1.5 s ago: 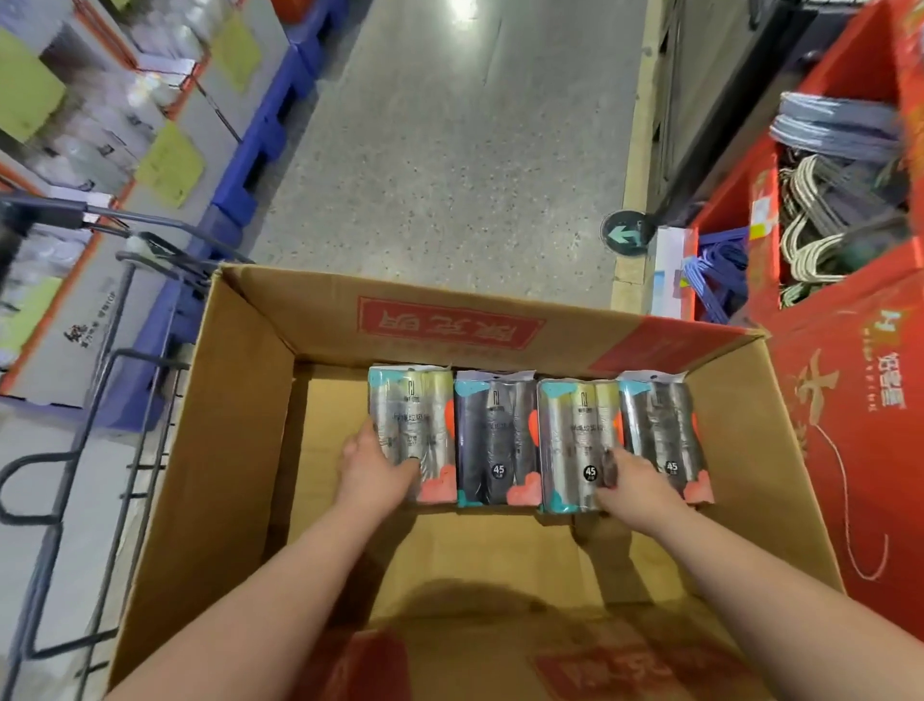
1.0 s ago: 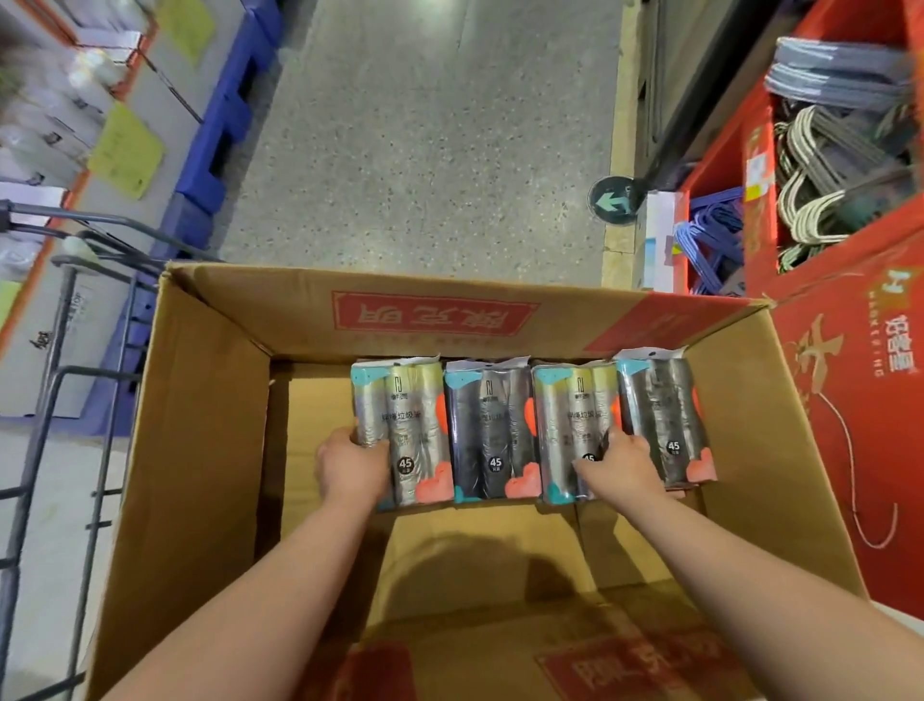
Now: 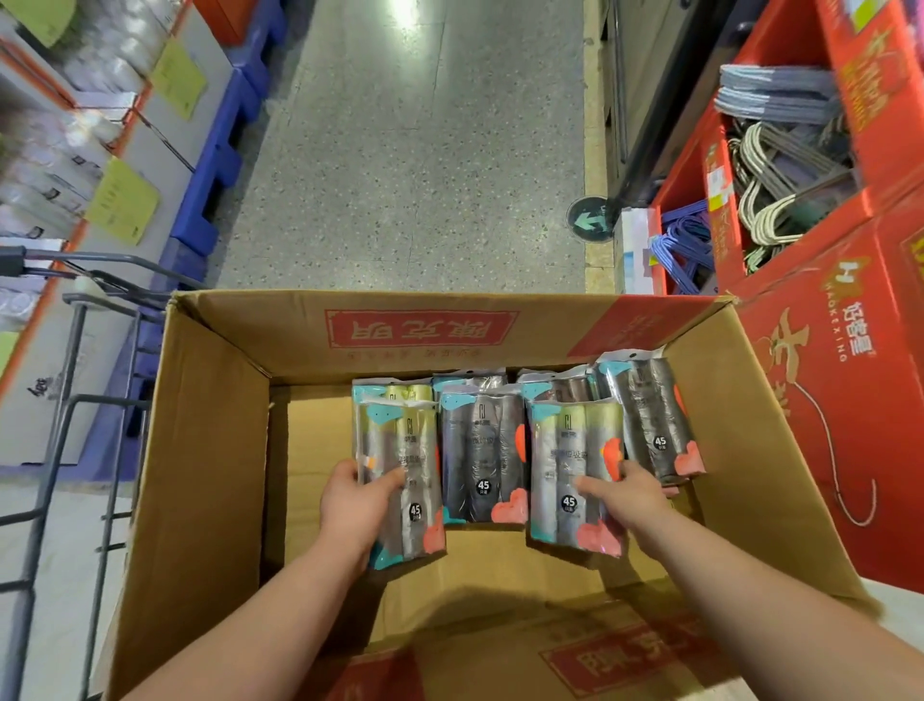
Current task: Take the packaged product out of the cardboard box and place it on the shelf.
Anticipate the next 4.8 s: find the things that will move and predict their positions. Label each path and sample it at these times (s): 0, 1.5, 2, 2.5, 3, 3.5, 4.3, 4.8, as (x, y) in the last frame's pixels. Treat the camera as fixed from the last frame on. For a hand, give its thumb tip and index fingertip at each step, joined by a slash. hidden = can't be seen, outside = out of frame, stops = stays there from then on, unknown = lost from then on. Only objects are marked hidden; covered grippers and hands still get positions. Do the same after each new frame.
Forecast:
light gray trash bag pack: (403, 481) outside outside hidden hidden hidden hidden hidden
light gray trash bag pack: (576, 476) outside hidden hidden hidden hidden hidden hidden
left hand: (400, 469)/(379, 464) outside outside unknown
right hand: (571, 478)/(605, 471) outside unknown

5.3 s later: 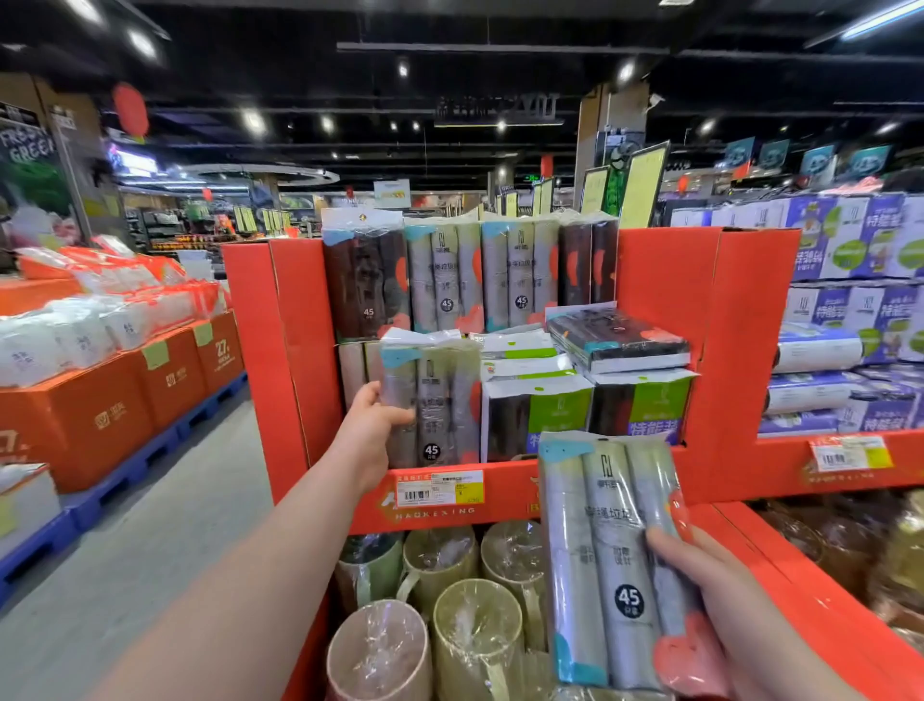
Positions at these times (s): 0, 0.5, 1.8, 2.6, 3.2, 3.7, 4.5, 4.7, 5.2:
light gray trash bag pack: (628, 561) (608, 566) (458, 433) (430, 403) (426, 390) (426, 400) (432, 417) (435, 428) (430, 425)
left hand: (415, 421)/(409, 388) (431, 433)/(400, 402) (389, 373)/(396, 408) (420, 405)/(393, 377) (418, 392)/(385, 356) (418, 412)/(393, 375) (418, 394)/(405, 367) (421, 402)/(408, 376) (425, 434)/(392, 402)
right hand: (632, 536)/(616, 522) (616, 539)/(596, 521) (465, 420)/(474, 404) (466, 436)/(485, 408) (468, 422)/(487, 408) (467, 424)/(487, 408) (467, 411)/(488, 408) (465, 416)/(488, 406) (474, 429)/(488, 410)

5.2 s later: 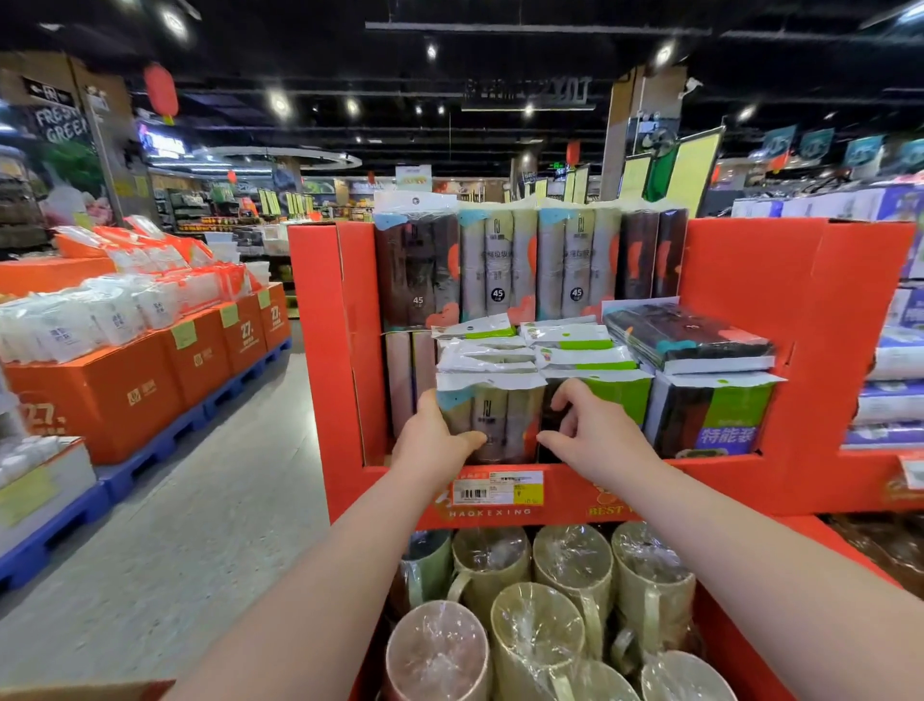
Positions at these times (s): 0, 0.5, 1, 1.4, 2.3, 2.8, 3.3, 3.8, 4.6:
left hand: (481, 431)/(444, 396) (484, 456)/(438, 421) (558, 628)/(535, 562) outside outside unknown
right hand: (535, 428)/(550, 409) (538, 479)/(543, 414) (634, 638)/(616, 569) outside outside outside outside outside outside

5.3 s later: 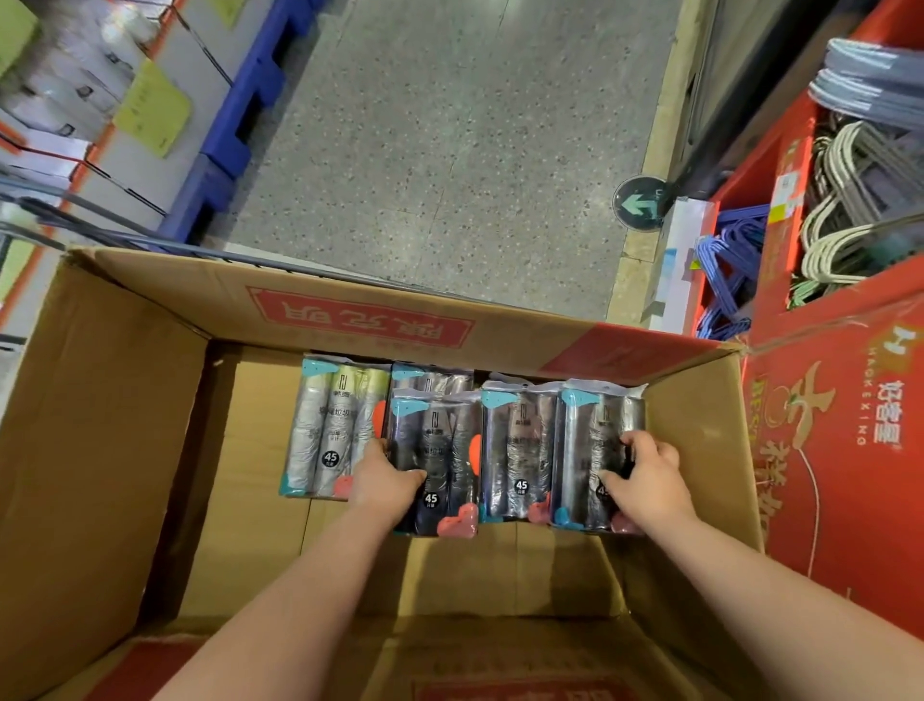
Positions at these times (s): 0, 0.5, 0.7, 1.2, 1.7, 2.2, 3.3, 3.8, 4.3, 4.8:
black trash bag pack: (436, 463) (437, 470) (436, 474) (431, 528) outside outside hidden hidden hidden hidden
black trash bag pack: (601, 457) (592, 461) (584, 463) (583, 510) outside outside hidden hidden hidden hidden
left hand: (422, 473)/(389, 446) (427, 481)/(403, 463) (431, 501)/(402, 462) (418, 553)/(410, 519) outside outside unknown
right hand: (602, 472)/(619, 441) (586, 478)/(626, 457) (590, 486)/(626, 452) (602, 526)/(639, 485) outside outside unknown

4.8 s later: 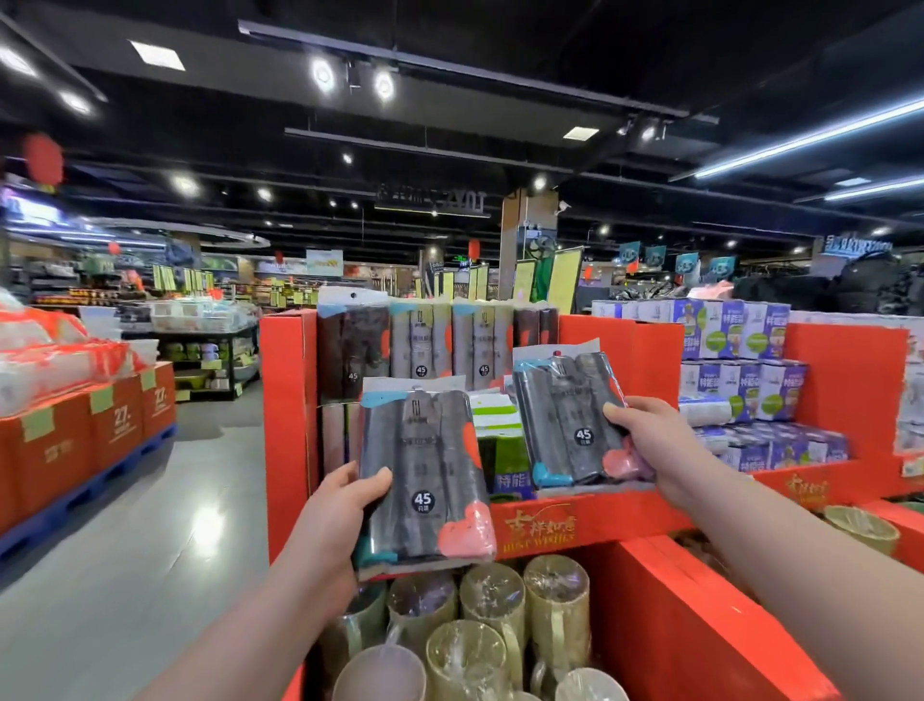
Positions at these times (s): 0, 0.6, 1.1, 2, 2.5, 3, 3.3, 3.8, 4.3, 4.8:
black trash bag pack: (422, 474) (388, 439) (387, 439) (442, 400) (526, 356) (543, 382) (541, 381) (542, 379) (550, 374) (550, 374)
black trash bag pack: (575, 416) (501, 384) (491, 405) (502, 398) stops
left hand: (395, 473)/(400, 461) (377, 432)/(385, 424) (381, 428)/(377, 418) (438, 390)/(441, 385) (525, 347)/(510, 357) (522, 416)/(512, 391) (521, 415)/(511, 390) (524, 422)/(513, 399) (529, 572)/(504, 554) outside
right hand: (600, 410)/(592, 416) (515, 370)/(526, 374) (488, 381)/(492, 370) (508, 365)/(499, 346) (551, 393)/(542, 352) (580, 392)/(561, 381) (577, 395)/(557, 371) (588, 430)/(570, 394) (550, 560)/(527, 522) outside

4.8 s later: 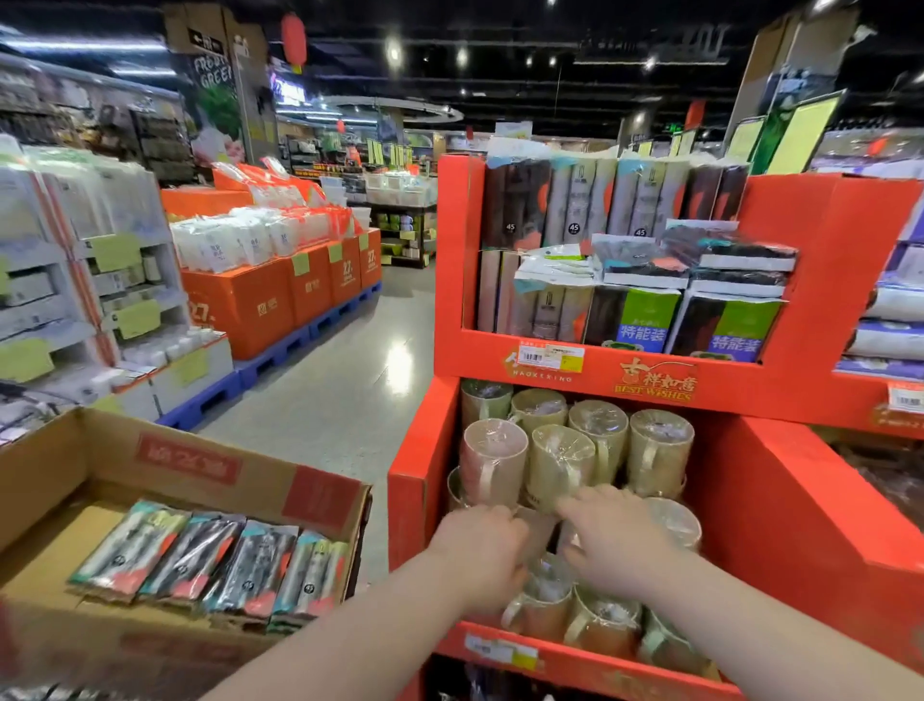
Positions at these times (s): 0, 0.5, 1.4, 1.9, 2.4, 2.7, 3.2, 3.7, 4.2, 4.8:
black trash bag pack: (195, 555) (195, 555) (195, 555) (195, 555) (195, 555) (195, 555) (197, 554) (197, 559) (199, 559) (208, 569)
left hand: (522, 554)/(510, 530) outside/(317, 673) (158, 625)/(145, 617) (183, 582)/(182, 569) (177, 552)/(188, 542) (183, 560)/(193, 548) (199, 568)/(198, 545) (191, 576)/(196, 575) (196, 560)/(189, 546) (197, 566)/(182, 562)
right hand: (558, 532)/(551, 500) (391, 685)/(393, 637) (239, 590)/(231, 574) (255, 568)/(261, 557) (249, 559)/(259, 558) (244, 578)/(262, 574) (231, 588)/(275, 567) (228, 594)/(262, 597) (256, 589)/(276, 591) (258, 590)/(278, 586)

